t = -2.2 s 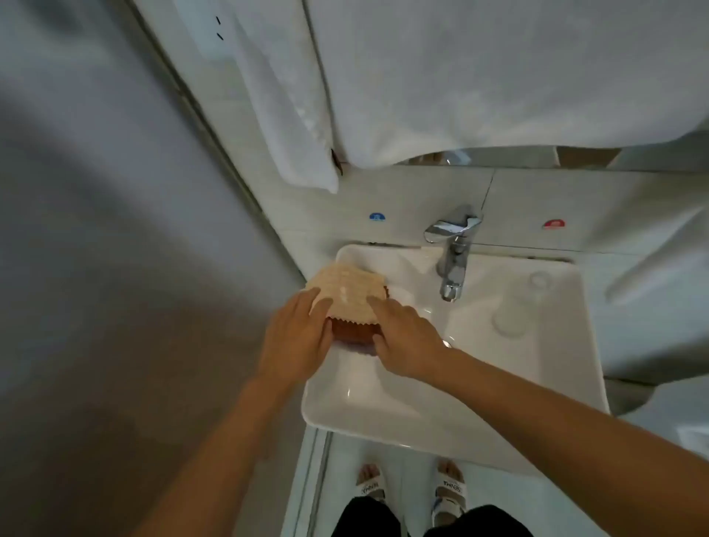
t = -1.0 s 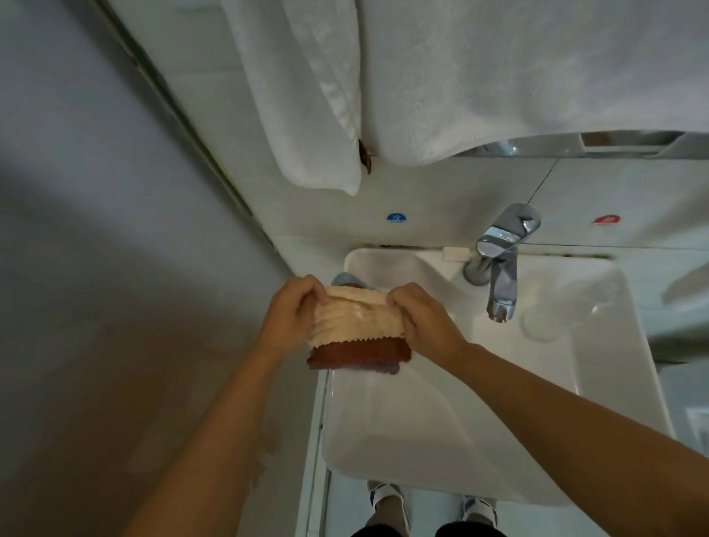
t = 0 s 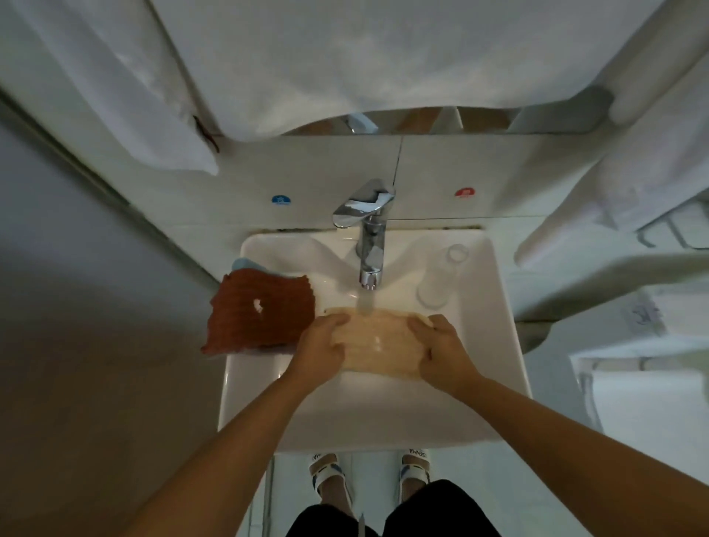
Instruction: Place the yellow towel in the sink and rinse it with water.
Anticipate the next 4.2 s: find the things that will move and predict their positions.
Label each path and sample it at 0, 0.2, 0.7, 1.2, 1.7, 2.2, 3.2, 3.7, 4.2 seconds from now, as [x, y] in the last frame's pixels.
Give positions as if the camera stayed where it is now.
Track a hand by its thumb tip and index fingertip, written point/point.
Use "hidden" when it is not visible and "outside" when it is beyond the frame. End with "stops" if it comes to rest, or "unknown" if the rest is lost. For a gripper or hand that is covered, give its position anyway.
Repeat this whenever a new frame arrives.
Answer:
left hand: [335, 347]/[345, 321] [340, 357]/[345, 329] [334, 360]/[333, 337] [328, 365]/[332, 340] [334, 365]/[336, 337] [330, 367]/[334, 338] [366, 370]/[343, 333] [373, 374]/[363, 337] [399, 388]/[389, 350]
right hand: [419, 349]/[413, 324] [411, 362]/[400, 328] [411, 356]/[410, 326] [338, 234]/[350, 185] [333, 219]/[352, 207] [341, 217]/[360, 185] [400, 363]/[398, 326] stops

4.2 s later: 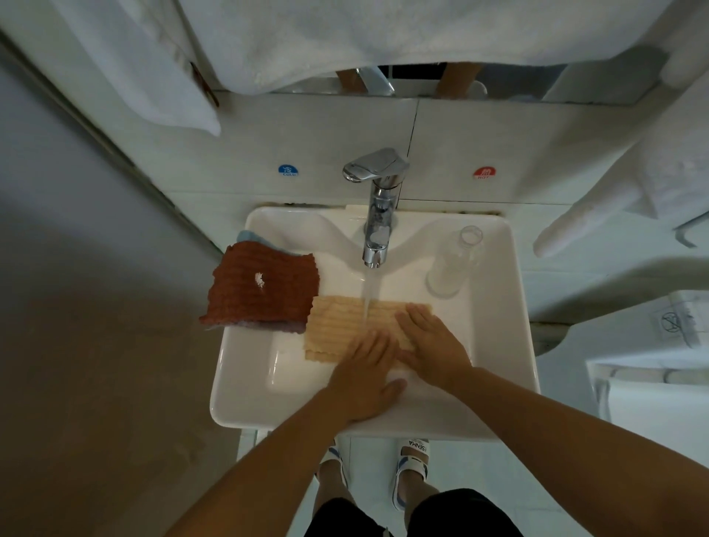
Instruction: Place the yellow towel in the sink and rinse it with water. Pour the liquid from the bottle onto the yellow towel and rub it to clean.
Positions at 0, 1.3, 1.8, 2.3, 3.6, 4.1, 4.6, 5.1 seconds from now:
yellow towel: [366, 330] [373, 330] [369, 330] [370, 333] [347, 312] [348, 309] [344, 303] [348, 311]
clear plastic bottle: [454, 264] [454, 264] [453, 263] [428, 311] [410, 296] [431, 276] [443, 281] [468, 277]
left hand: [400, 376]/[392, 337] [343, 233]/[357, 172] [328, 338]/[314, 329] [330, 340]/[334, 320] [342, 327]/[342, 281] [350, 329]/[343, 275] [356, 319]/[347, 259] [361, 325]/[352, 264]
right hand: [399, 352]/[401, 311] [447, 299]/[482, 286] [430, 271]/[460, 242] [410, 337]/[423, 275] [409, 322]/[404, 260] [410, 316]/[434, 255] [431, 316]/[426, 243] [447, 308]/[435, 240]

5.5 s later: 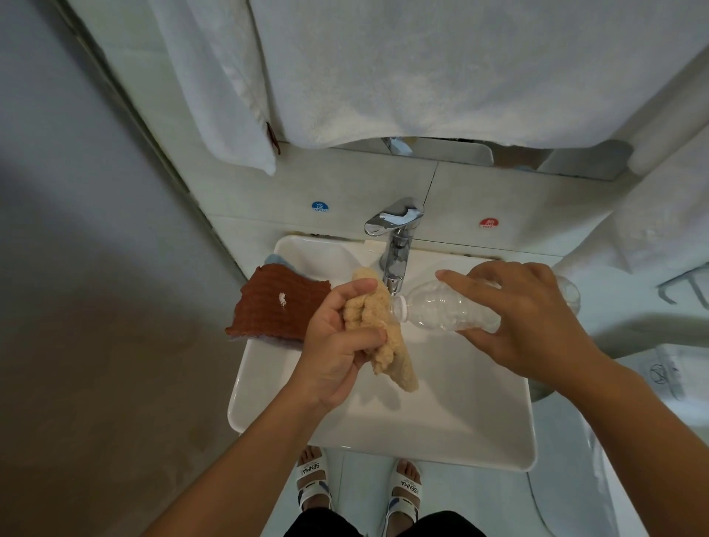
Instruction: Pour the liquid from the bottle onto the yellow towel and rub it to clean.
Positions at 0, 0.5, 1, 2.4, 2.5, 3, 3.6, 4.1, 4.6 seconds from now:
yellow towel: [378, 328] [378, 327] [379, 325] [367, 322] [367, 318] [370, 317] [378, 323] stops
clear plastic bottle: [483, 303] [484, 301] [487, 296] [457, 295] stops
left hand: [387, 341]/[382, 289] [388, 340]/[383, 289] [388, 338]/[383, 288] [383, 320]/[370, 289] [390, 327]/[372, 288] [383, 329]/[374, 290] [358, 307]/[341, 271] [374, 307]/[376, 307] [369, 303]/[376, 320]
right hand: [460, 330]/[450, 272] [463, 327]/[451, 271] [466, 326]/[451, 270] [437, 303]/[467, 275] [439, 299]/[471, 271] [454, 333]/[473, 317] [403, 329]/[400, 299] [382, 324]/[402, 301] [381, 325]/[381, 316]

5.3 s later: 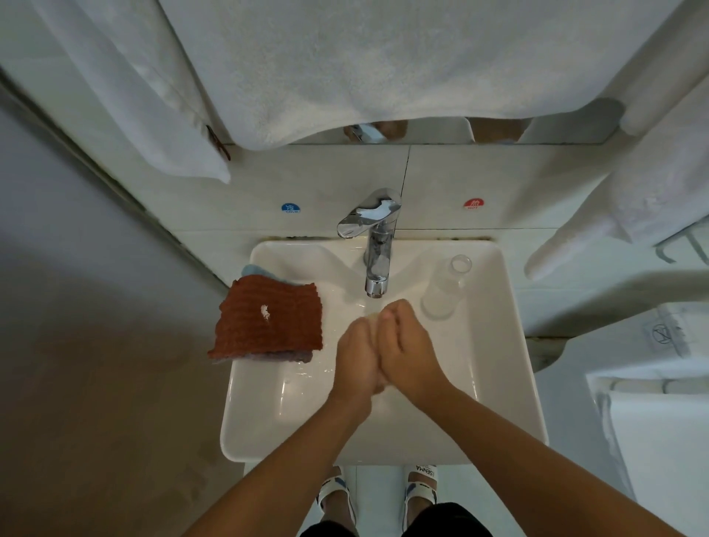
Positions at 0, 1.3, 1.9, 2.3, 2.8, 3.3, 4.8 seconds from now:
yellow towel: [373, 338] [389, 346] [377, 344] [390, 347] [370, 326] [361, 320] [379, 331]
left hand: [382, 327]/[387, 340] [376, 316]/[396, 340] [366, 318]/[384, 331] [387, 323]/[395, 334] [373, 316]/[380, 328] [360, 315]/[367, 327] [371, 320]/[377, 330]
right hand: [384, 310]/[380, 323] [395, 301]/[396, 302] [391, 336]/[383, 330] [407, 304]/[396, 318] [378, 309]/[377, 324] [366, 319]/[366, 336] [390, 310]/[385, 329]

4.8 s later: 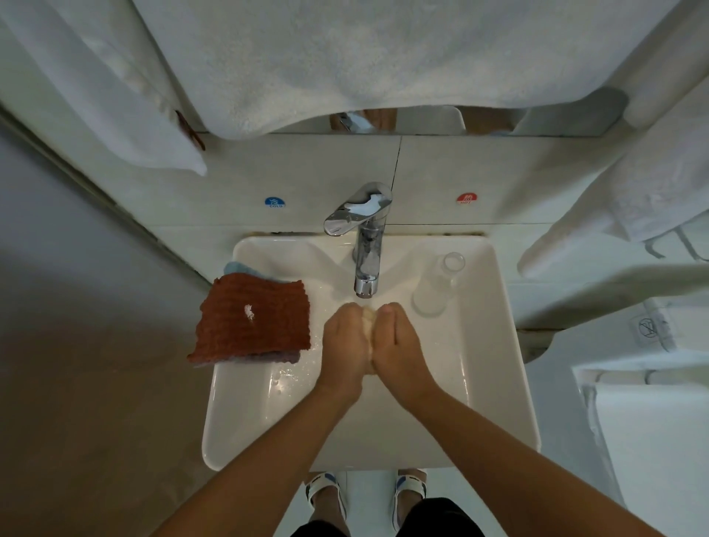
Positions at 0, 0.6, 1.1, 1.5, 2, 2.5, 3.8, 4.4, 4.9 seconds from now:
yellow towel: [369, 332] [365, 329] [361, 341] [361, 344] [376, 340] [385, 329] [369, 340] [355, 342] [371, 351]
left hand: [361, 320]/[367, 331] [363, 314]/[373, 329] [349, 309]/[359, 324] [329, 314]/[346, 314] [370, 328]/[371, 304] [369, 323]/[378, 306] [341, 309]/[355, 321] [350, 323]/[349, 331] [360, 318]/[371, 331]
right hand: [381, 310]/[375, 331] [376, 311]/[371, 332] [379, 333]/[372, 342] [404, 358]/[397, 328] [391, 348]/[386, 323] [369, 347]/[377, 312] [369, 328]/[366, 317] [366, 330]/[365, 346] [379, 345]/[369, 327]

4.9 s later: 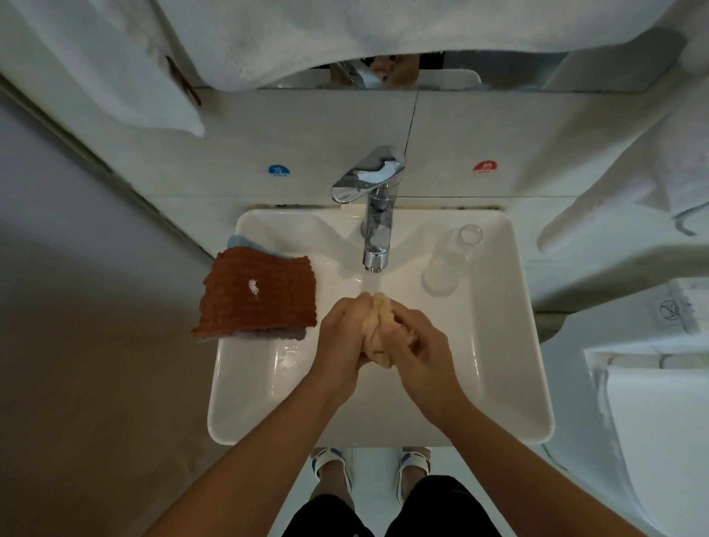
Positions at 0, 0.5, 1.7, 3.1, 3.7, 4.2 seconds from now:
yellow towel: [380, 328] [369, 327] [384, 329] [389, 313] [377, 302] [356, 298]
left hand: [368, 294]/[380, 307] [363, 304]/[370, 316] [371, 299]/[379, 318] [350, 233]/[357, 207] [355, 285]/[371, 308] [353, 287]/[356, 288]
right hand: [389, 321]/[379, 303] [379, 300]/[375, 313] [391, 305]/[384, 326] [374, 321]/[388, 293] [359, 300]/[370, 290] [362, 283]/[366, 292]

